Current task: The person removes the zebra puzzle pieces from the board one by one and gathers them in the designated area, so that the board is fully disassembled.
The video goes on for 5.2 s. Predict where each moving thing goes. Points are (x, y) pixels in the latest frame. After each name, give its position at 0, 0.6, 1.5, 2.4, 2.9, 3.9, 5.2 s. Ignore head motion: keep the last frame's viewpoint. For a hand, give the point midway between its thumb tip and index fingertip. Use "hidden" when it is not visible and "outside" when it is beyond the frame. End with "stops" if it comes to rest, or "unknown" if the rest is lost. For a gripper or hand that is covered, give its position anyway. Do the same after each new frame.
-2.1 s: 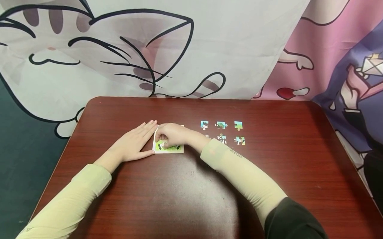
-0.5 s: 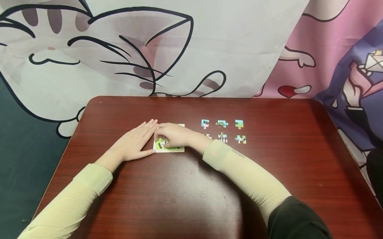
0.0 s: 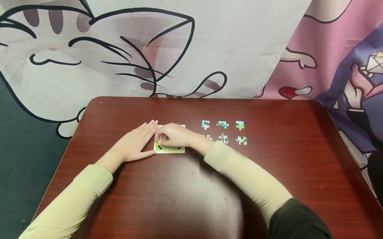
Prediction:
green corner zebra puzzle piece: (161, 145) (165, 141) (192, 140) (206, 153) (206, 155) stops
right hand: (158, 142) (164, 136) (192, 137) (205, 150) (206, 152) (206, 149) (189, 142)

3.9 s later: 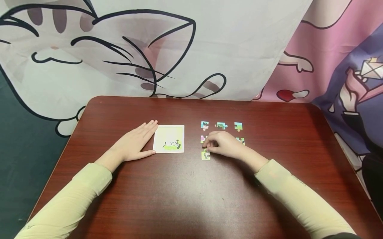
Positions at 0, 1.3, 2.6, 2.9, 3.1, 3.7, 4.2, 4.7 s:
right hand: (205, 149) (188, 142) (171, 145) (171, 146) (171, 146) (170, 145) (169, 144) (166, 144)

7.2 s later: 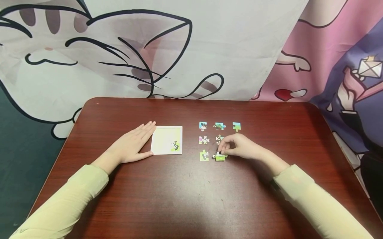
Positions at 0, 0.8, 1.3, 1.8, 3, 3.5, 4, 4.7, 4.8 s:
right hand: (221, 153) (223, 155) (223, 152) (214, 149) (190, 146) (182, 147) (176, 145) stops

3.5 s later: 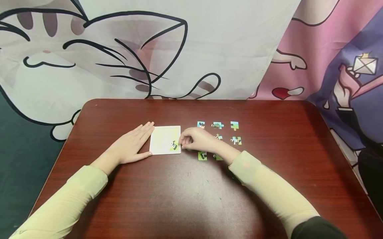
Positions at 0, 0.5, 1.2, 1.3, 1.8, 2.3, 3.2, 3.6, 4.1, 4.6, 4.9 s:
green corner zebra puzzle piece: (174, 146) (174, 146) (174, 146) (174, 146) (174, 146) (173, 147) (184, 141) (201, 141) (219, 146) (232, 151) (237, 154)
right hand: (181, 146) (174, 145) (172, 146) (173, 147) (173, 147) (173, 144) (184, 138) (201, 137) (219, 141) (232, 146) (237, 149)

